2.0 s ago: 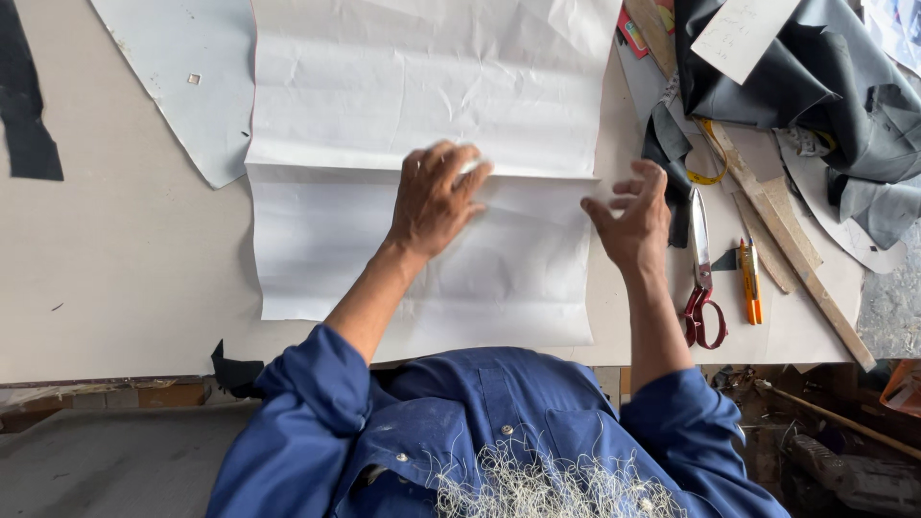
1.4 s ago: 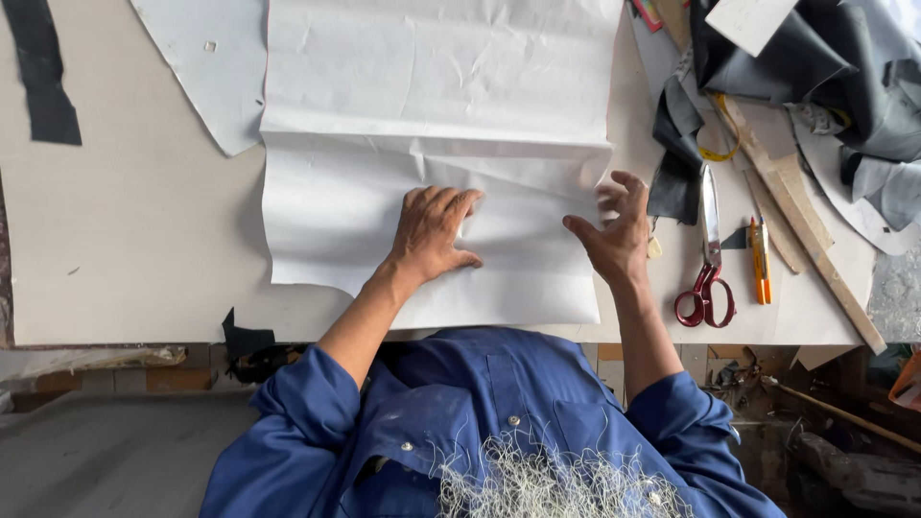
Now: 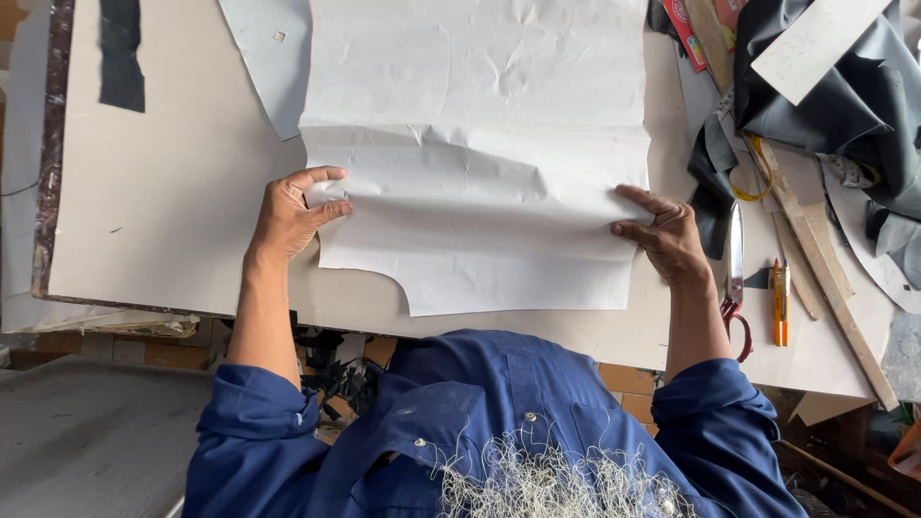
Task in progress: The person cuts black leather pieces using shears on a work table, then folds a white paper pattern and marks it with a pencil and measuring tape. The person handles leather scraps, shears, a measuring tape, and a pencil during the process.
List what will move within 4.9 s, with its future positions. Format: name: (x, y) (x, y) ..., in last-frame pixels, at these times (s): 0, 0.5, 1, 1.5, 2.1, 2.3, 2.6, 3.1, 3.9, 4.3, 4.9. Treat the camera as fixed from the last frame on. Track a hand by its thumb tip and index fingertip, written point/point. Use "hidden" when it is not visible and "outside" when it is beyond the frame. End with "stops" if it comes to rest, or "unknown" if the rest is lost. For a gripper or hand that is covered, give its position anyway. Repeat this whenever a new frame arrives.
white paper pattern: (475, 129) (473, 143) (477, 140) (479, 140) (476, 145) (476, 142) (475, 149) (470, 146) (462, 147) stops
left hand: (352, 210)/(344, 182) (340, 218)/(320, 182) (501, 240)/(506, 207) (500, 218)/(515, 208) (499, 223)/(542, 227) (496, 223)/(544, 224) (457, 219)/(505, 205) (430, 217)/(498, 216) (435, 238)/(499, 223) (475, 210)/(525, 220) (468, 217)/(513, 221)
right hand: (613, 233)/(621, 190) (595, 247)/(599, 214) (593, 253)/(602, 224) (563, 237)/(553, 211) (555, 252)/(558, 206) (570, 254)/(574, 207) (586, 240)/(578, 211) (589, 242)/(583, 214) (581, 256)/(558, 221) (573, 268)/(564, 220) (571, 272)/(574, 217)

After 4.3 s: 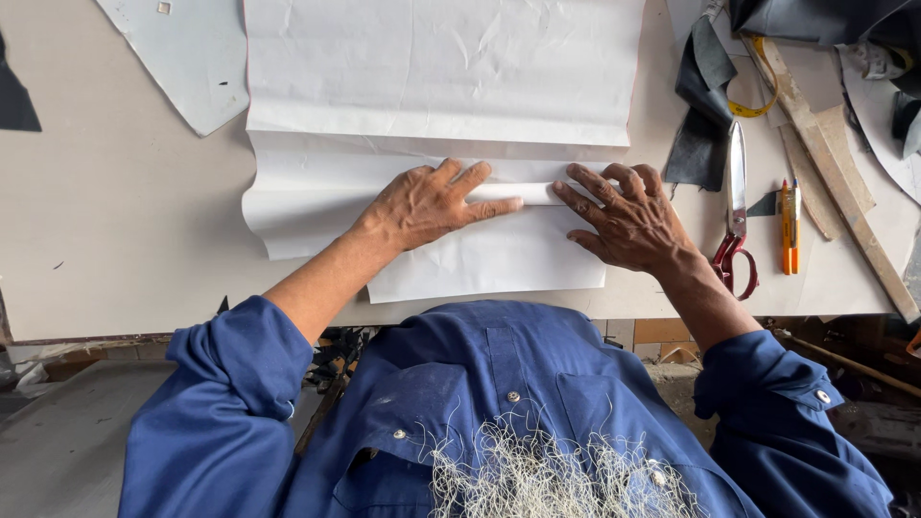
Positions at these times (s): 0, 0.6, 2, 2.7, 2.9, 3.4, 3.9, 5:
white paper pattern: (439, 115) (436, 118) (442, 100) (457, 102) (459, 105) (470, 106) (478, 105) (457, 97)
left hand: (459, 188)/(514, 193) (454, 194)/(502, 194) (475, 198)/(495, 191) (457, 197)/(470, 193) (433, 196)/(452, 193) (344, 199)/(364, 194) (570, 278)/(580, 186) (498, 242)/(491, 174)
right hand: (570, 239)/(557, 189) (568, 243)/(568, 184) (510, 252)/(547, 183) (519, 251)/(541, 190) (519, 252)/(541, 191) (523, 253)/(547, 191) (527, 250)/(557, 186) (502, 238)/(534, 178)

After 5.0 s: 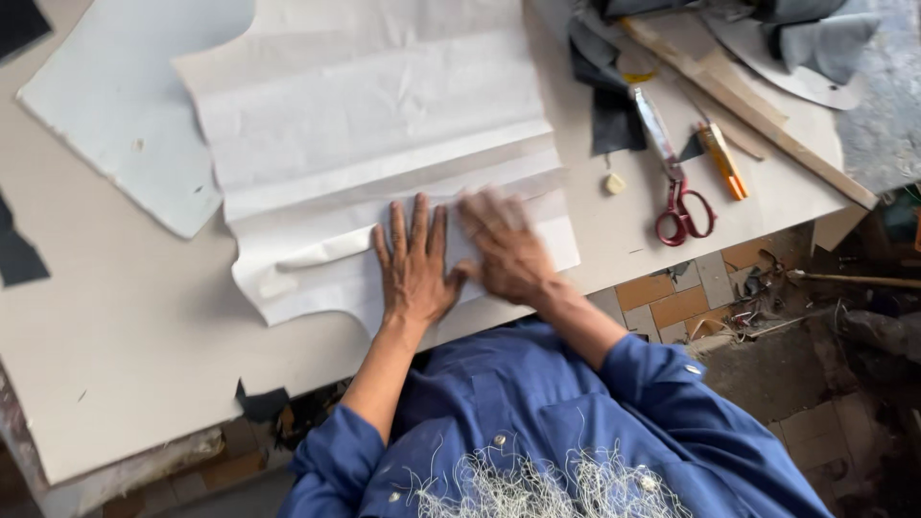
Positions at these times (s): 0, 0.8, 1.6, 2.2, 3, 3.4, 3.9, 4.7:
white paper pattern: (381, 151) (364, 147) (356, 162) stops
yellow and white measuring tape: (639, 76) (639, 76) (639, 76) (639, 76) (664, 51) (599, 222) (591, 232) (572, 236)
folded black leather scrap: (607, 94) (607, 94) (607, 94) (607, 94) (595, 110) (561, 80) stops
left hand: (465, 266)/(436, 207) (452, 267)/(427, 217) (447, 264)/(427, 212) (435, 274)/(414, 222) (458, 272)/(449, 229) (450, 232)/(447, 232) (449, 221)/(494, 193) (461, 204)/(491, 188)
right hand: (465, 261)/(476, 198) (483, 162)/(490, 111) (507, 162)/(515, 108) (716, 164)/(716, 150) (666, 127)/(668, 71) (605, 258)/(609, 227) (546, 322)/(538, 300) (621, 121)/(619, 120)

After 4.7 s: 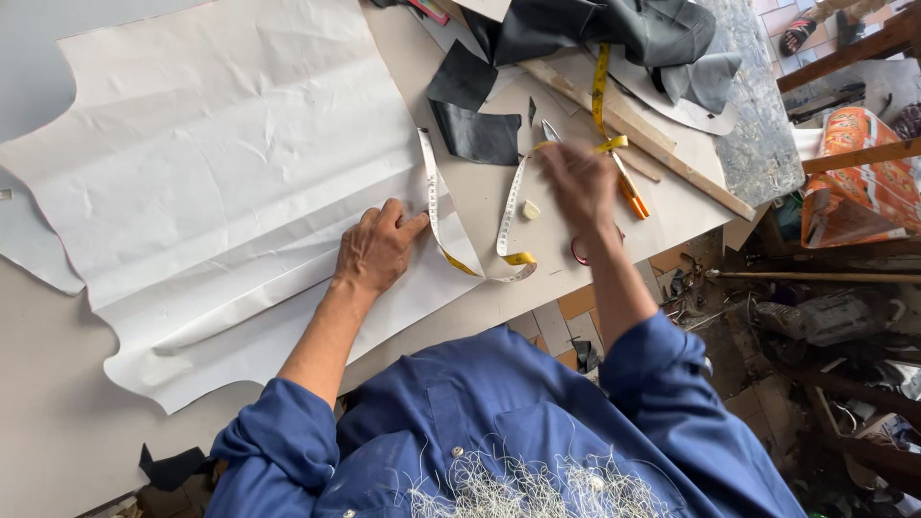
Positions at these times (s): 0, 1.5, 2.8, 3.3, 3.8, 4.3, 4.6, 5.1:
yellow and white measuring tape: (511, 259) (512, 206) (512, 297) (522, 315) stops
left hand: (400, 237)/(429, 219) (398, 249)/(435, 226) (401, 251)/(432, 229) (404, 246)/(428, 239) (399, 247)/(430, 238) (393, 246)/(428, 226) (395, 242)/(427, 211) (399, 241)/(430, 220)
right hand: (544, 150)/(542, 148) (490, 161)/(479, 141) (448, 228)/(462, 205) (451, 248)/(449, 256) (456, 253)/(467, 265) (453, 266)/(469, 284) stops

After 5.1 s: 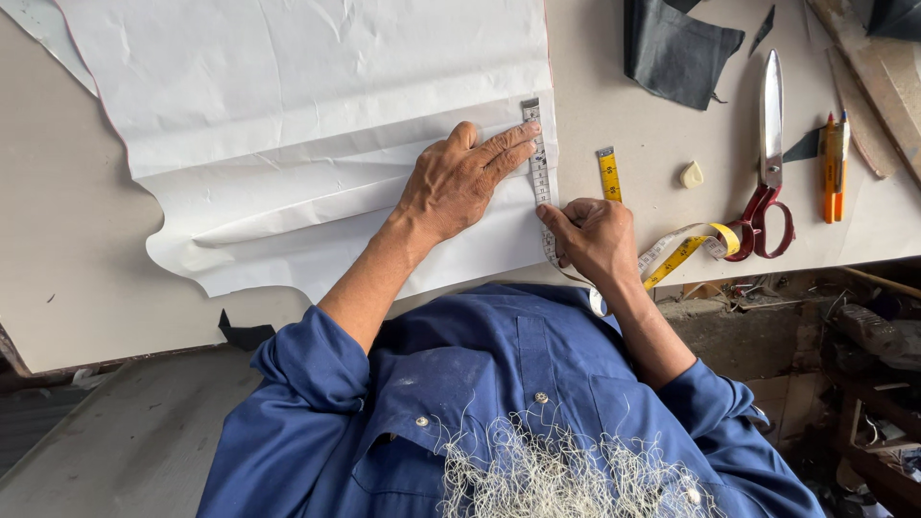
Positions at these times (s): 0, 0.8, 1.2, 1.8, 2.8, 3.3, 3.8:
yellow and white measuring tape: (593, 295) (594, 293) (588, 281) (589, 286) (592, 279) (593, 262) (587, 256)
bunch of yellow-orange pencils: (833, 168) (833, 168) (821, 143) (599, 116) (587, 94) (574, 112) (543, 102)
left hand: (487, 165)/(530, 151) (531, 157)/(523, 144) (521, 160)/(518, 144) (528, 170)/(523, 159) stops
right hand: (542, 209)/(552, 231) (533, 202)/(546, 227) (810, 158)/(821, 152) (616, 126)/(618, 106) (611, 103)/(604, 84) (580, 120)/(582, 103) (559, 91)/(549, 92)

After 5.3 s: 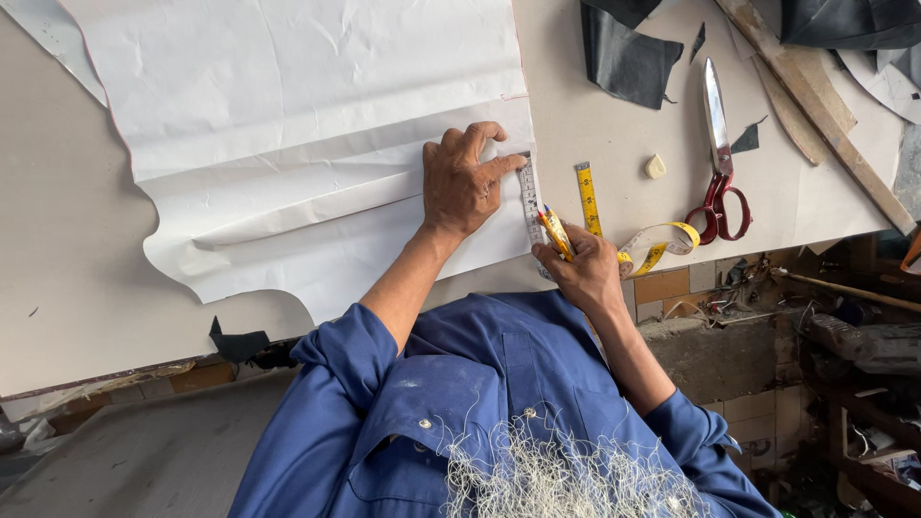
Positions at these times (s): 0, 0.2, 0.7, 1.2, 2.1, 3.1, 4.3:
yellow and white measuring tape: (561, 259) (559, 257) (548, 265) (541, 263) (535, 232) outside outside
bunch of yellow-orange pencils: (555, 233) (555, 234) (575, 219) (557, 216) (543, 257) hidden (581, 29)
left hand: (493, 167)/(520, 168) (513, 178)/(518, 168) (529, 201)/(518, 173) (528, 199)/(516, 174) (526, 194)/(517, 169) (536, 184)/(528, 182) (529, 215)/(523, 174)
right hand: (536, 248)/(543, 225) (541, 248)/(551, 223) (584, 228)/(584, 213) (563, 224)/(560, 211) (533, 263)/(545, 251) outside outside

